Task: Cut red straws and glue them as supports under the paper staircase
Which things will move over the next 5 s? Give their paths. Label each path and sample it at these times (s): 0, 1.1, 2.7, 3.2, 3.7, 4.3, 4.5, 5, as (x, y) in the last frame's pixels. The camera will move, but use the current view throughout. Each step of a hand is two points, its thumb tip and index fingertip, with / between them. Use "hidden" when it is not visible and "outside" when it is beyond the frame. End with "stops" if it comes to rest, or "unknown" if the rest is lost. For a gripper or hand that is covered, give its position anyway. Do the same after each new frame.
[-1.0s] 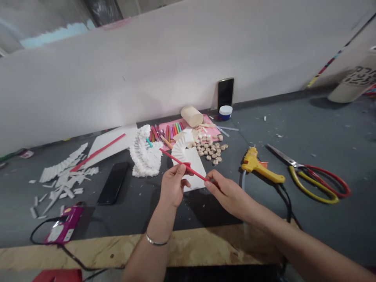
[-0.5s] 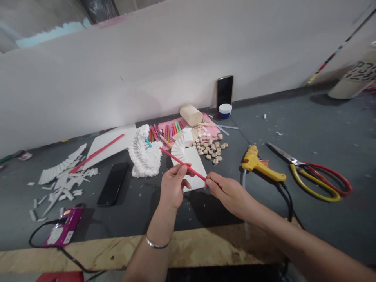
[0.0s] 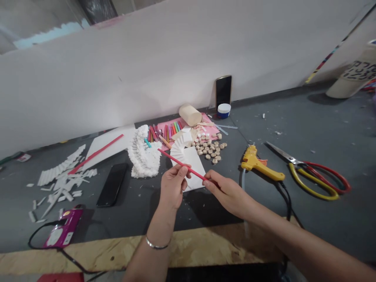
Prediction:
red straw: (187, 168) (188, 166) (191, 171) (205, 181) (207, 183) stops
yellow hot glue gun: (256, 162) (256, 162) (288, 149) (249, 182) (246, 185) stops
left hand: (187, 166)/(190, 168) (191, 167)/(192, 169) (190, 165)/(188, 172) (206, 175)/(199, 182) stops
right hand: (205, 182)/(207, 186) (204, 179)/(209, 190) (278, 155)/(270, 159) (243, 192)/(243, 202) (238, 196)/(241, 204) (237, 195)/(244, 203) (237, 197)/(248, 204) (237, 196)/(248, 204)

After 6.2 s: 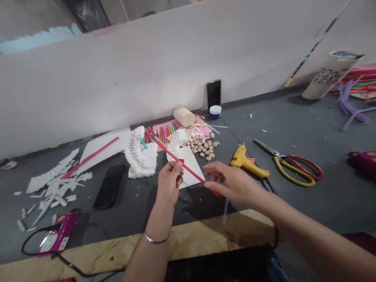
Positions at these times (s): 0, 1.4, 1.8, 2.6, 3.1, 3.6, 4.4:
red straw: (187, 168) (182, 160) (193, 151) (196, 138) (183, 156) (184, 161) (185, 160)
left hand: (183, 161)/(179, 168) (177, 158)/(176, 155) (174, 175)/(168, 173) (193, 161)/(190, 173) (178, 157)/(185, 153) (172, 158)/(184, 155) (170, 157)/(174, 162)
right hand: (208, 182)/(206, 170) (205, 175)/(204, 177) (212, 169)/(212, 169) (215, 158)/(211, 164) (204, 166)/(205, 178) (203, 183)/(210, 188) (202, 179)/(209, 186)

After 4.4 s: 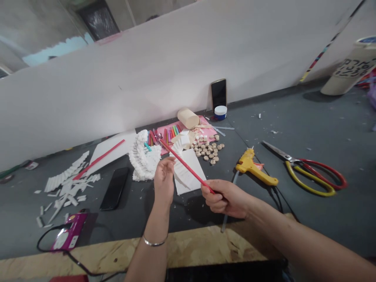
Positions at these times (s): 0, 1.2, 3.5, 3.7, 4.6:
red straw: (186, 165) (178, 184) (212, 165) (224, 159) (226, 142)
white paper staircase on card base: (185, 162) (185, 162) (185, 162) (184, 161) (170, 174)
left hand: (171, 162)/(175, 167) (155, 163)/(165, 177) (125, 194)/(127, 194) (208, 193)/(212, 185) (180, 208)/(189, 202)
right hand: (203, 186)/(211, 193) (195, 203)/(195, 210) (235, 190)/(235, 198) (245, 187)/(245, 196) (252, 164)/(245, 168)

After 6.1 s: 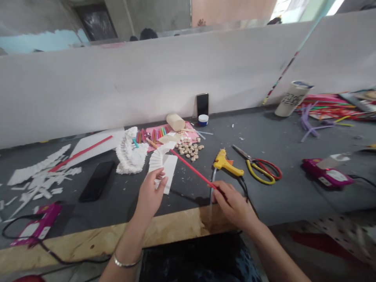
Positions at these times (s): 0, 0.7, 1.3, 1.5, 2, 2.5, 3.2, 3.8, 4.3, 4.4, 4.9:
red straw: (194, 170) (200, 184) (180, 153) (184, 157) (185, 138) (146, 134) (150, 143) (156, 146) (116, 142) (108, 141) (116, 130)
scissors with red and yellow handles: (253, 163) (253, 163) (260, 158) (263, 157) (208, 148) (201, 151) (187, 155) (193, 170) (209, 163) (211, 163) (212, 162)
white paper staircase on card base: (162, 165) (161, 164) (161, 164) (161, 164) (161, 164) (161, 164) (161, 164) (165, 177) (169, 175) stops
left hand: (166, 177)/(165, 169) (173, 184)/(177, 185) (178, 172)/(180, 177) (181, 171)/(184, 176) (183, 162)/(181, 162) (156, 152)/(153, 152) (159, 155)/(155, 157) (161, 161)/(159, 161) unknown
right hand: (216, 190)/(211, 192) (230, 185)/(223, 180) unknown

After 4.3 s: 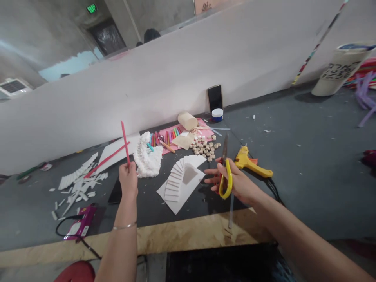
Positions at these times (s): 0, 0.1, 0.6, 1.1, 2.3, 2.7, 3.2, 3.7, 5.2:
red straw: (130, 148) (123, 148) (130, 136) hidden (168, 170) (179, 167) (169, 170) (174, 172) (197, 172)
scissors with red and yellow handles: (226, 164) (228, 163) (232, 161) (231, 162) (233, 165) (230, 173) (226, 198) (235, 199) (232, 190)
right hand: (216, 163)/(217, 163) (218, 161)/(219, 163) (220, 161)/(221, 162) (222, 162)/(220, 162) (225, 165)/(221, 160) (223, 177)/(220, 168) (229, 205)/(225, 198) (241, 204)/(232, 197) (233, 204)/(229, 197)

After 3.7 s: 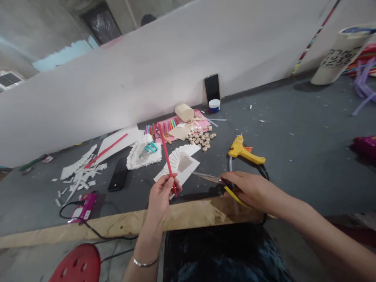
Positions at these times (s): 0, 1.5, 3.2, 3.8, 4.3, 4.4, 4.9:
red straw: (168, 161) (189, 159) (178, 149) (180, 147) (176, 150) (178, 145) (195, 118)
scissors with red and yellow handles: (224, 184) (221, 174) (226, 144) (220, 136) stops
left hand: (173, 178)/(175, 176) (188, 178)/(194, 181) (184, 165)/(187, 167) (184, 165)/(186, 167) (184, 164)/(185, 166) (184, 163)/(180, 159) (177, 170)/(165, 158)
right hand: (231, 189)/(223, 183) (221, 187)/(219, 182) (224, 151)/(224, 143) (221, 139)/(220, 132) (179, 160)/(177, 154) (176, 148)/(184, 151) (193, 120)/(198, 124)

